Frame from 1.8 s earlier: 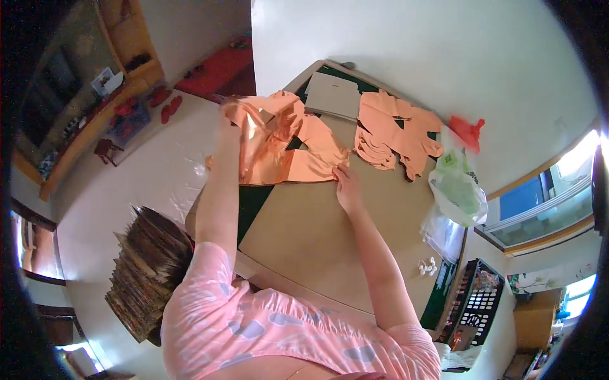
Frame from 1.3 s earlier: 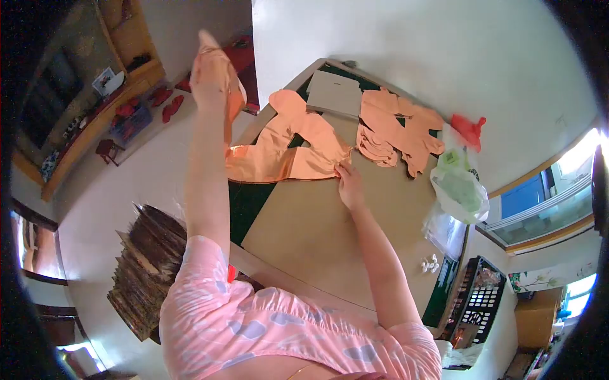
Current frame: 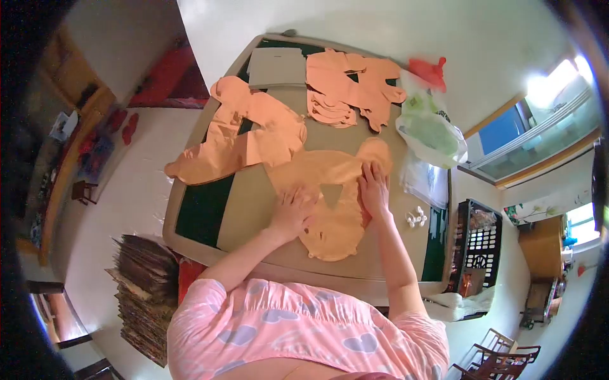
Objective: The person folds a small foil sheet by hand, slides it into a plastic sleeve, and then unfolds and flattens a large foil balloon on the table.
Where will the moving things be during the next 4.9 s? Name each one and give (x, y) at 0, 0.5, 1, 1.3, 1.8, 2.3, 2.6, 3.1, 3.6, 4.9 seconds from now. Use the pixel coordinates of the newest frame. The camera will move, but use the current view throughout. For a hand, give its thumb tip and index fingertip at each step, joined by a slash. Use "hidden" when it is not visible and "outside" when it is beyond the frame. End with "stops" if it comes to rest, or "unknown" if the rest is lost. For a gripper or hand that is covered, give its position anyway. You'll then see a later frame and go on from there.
rose-gold rounded foil balloon: (377, 95) (377, 95) (377, 95) (377, 95) (374, 94) (379, 83) (380, 87) (365, 165) (341, 195) (346, 201)
left hand: (311, 218)/(315, 197) (330, 160)/(333, 141) (340, 124)/(336, 110) (340, 123)/(335, 110) (339, 124)/(335, 111) (340, 124)/(335, 111) (344, 105)/(339, 89) (315, 212)/(316, 199) (303, 219)/(303, 198) (297, 247)/(302, 235)
right hand: (361, 178)/(365, 166) (367, 122)/(367, 111) (359, 79)/(361, 82) (355, 44)/(359, 38) (369, 94)/(372, 96) (401, 64)/(403, 64) (396, 84)/(399, 84) (362, 186)/(364, 184) (338, 212)/(342, 199) (333, 223)/(337, 205)

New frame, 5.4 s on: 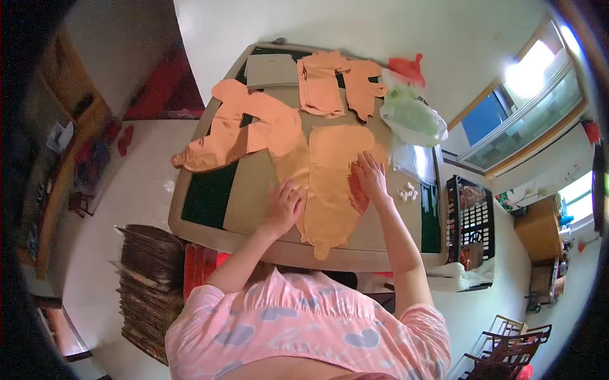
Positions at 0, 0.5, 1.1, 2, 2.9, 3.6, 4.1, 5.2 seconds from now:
rose-gold folded foil balloon: (320, 85) (320, 85) (319, 80) (321, 79) (320, 79) (318, 76) (333, 46) (409, 65)
left hand: (301, 203)/(303, 187) (297, 154)/(298, 144) (311, 109)/(311, 104) (303, 108)/(304, 104) (304, 107)/(307, 104) (315, 95)/(314, 91) (314, 100)/(312, 89) (323, 334)/(332, 325)
right hand: (357, 167)/(360, 154) (348, 144)/(350, 131) (325, 108)/(325, 107) (285, 111)/(284, 103) (325, 103)/(326, 103) (321, 97)/(322, 97) (355, 33)/(353, 30) (446, 30)/(447, 28)

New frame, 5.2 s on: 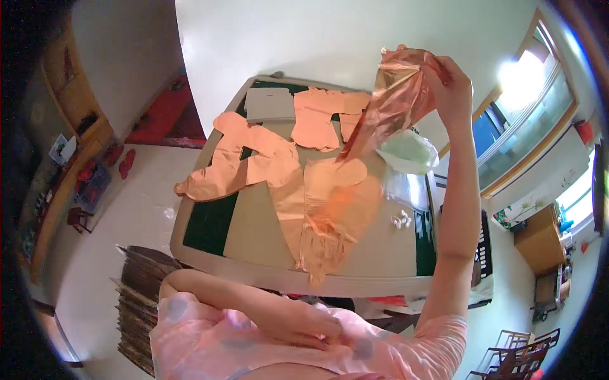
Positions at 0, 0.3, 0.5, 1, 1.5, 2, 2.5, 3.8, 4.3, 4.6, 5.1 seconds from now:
rose-gold folded foil balloon: (395, 100) (385, 116) (356, 150) (229, 258) (236, 258) (278, 197) (316, 141) (333, 210) stops
left hand: (319, 351)/(327, 343) (336, 176)/(333, 135) (353, 144)/(353, 122) (180, 280)/(180, 277) (204, 248)/(200, 238) (251, 184)/(244, 170) (300, 114)/(298, 106) (308, 246)/(315, 240) (264, 253)/(266, 236) (233, 269)/(227, 251) (290, 242)/(295, 232)
right hand: (426, 64)/(428, 61) (423, 94)/(422, 90) (405, 117)/(400, 112) (470, 287)/(468, 287) (439, 362)/(434, 369) (359, 274)/(347, 229) (338, 188)/(336, 181) (361, 183)/(357, 175) (373, 238)/(378, 222) (391, 284)/(396, 272) (359, 226)/(361, 214)

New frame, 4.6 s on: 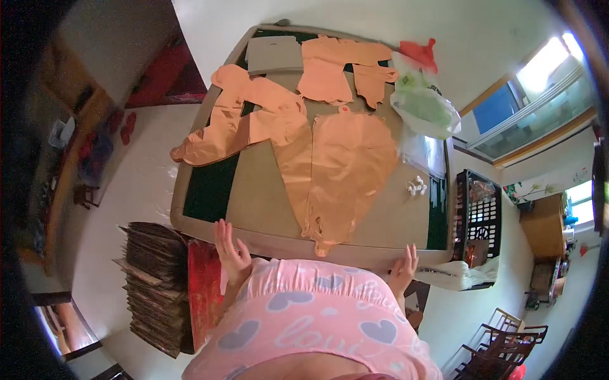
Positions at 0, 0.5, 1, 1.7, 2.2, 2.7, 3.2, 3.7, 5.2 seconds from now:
left hand: (235, 241)/(227, 223) (296, 209)/(301, 198) (301, 211)/(303, 199) (301, 235)/(307, 224) (297, 197)/(299, 186) (328, 190)/(330, 176) (331, 185)/(332, 170) (333, 195)/(337, 182) (338, 190)/(341, 170)
right hand: (400, 258)/(407, 245) (372, 192)/(375, 179) (375, 199)/(376, 184) (353, 245)/(351, 234) (366, 188)/(368, 175) (366, 186)/(367, 174) (366, 187)/(367, 178) (368, 188)/(369, 178) (364, 183)/(367, 170)

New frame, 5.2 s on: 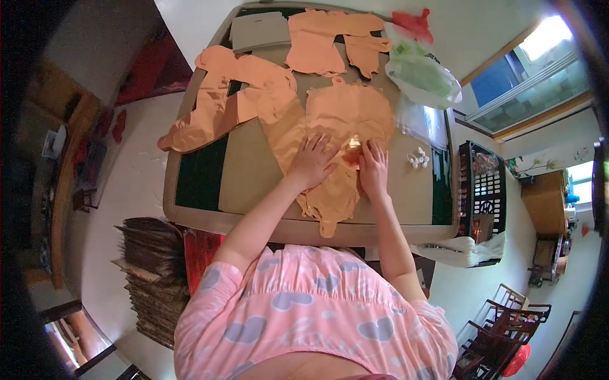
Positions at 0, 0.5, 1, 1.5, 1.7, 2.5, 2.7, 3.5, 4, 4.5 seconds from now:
left hand: (336, 165)/(337, 144) (335, 164)/(335, 144) (335, 165)/(336, 145) (334, 164)/(333, 144) (329, 140)/(329, 124) (344, 144)/(344, 123) (344, 145)/(339, 121) stops
right hand: (363, 156)/(365, 143) (352, 158)/(362, 147) (359, 158)/(358, 152) (349, 167)/(349, 148) (349, 165)/(349, 148) (379, 107)/(388, 105) (380, 98)/(388, 99) (322, 89)/(323, 84) (376, 98)/(383, 96) (369, 111)/(367, 105)

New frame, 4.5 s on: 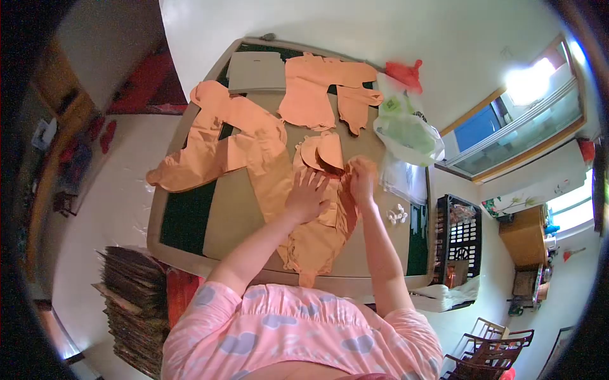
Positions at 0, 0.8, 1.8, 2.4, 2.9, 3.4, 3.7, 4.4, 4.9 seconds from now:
rose-gold letter A foil balloon: (279, 188) (279, 188) (279, 188) (279, 188) (279, 188) (321, 207) (312, 206) (308, 199) (298, 209)
rose-gold folded foil balloon: (324, 198) (318, 200) (315, 199) (313, 198) (314, 199) (314, 202) (309, 207) (310, 228) (309, 237)
left hand: (329, 200)/(326, 176) (330, 201)/(326, 177) (327, 198)/(325, 176) (331, 166)/(332, 154) (327, 175)/(328, 158) (325, 187)/(326, 169) (325, 187)/(325, 169) (322, 178)/(321, 163) (320, 202)/(323, 185)
right hand: (354, 169)/(352, 162) (337, 171)/(343, 163) (333, 195)/(333, 178) (333, 196)/(333, 177) (332, 196)/(332, 177) (367, 198)/(374, 199) (350, 192)/(349, 190) (331, 198)/(331, 183) (331, 197)/(330, 184)

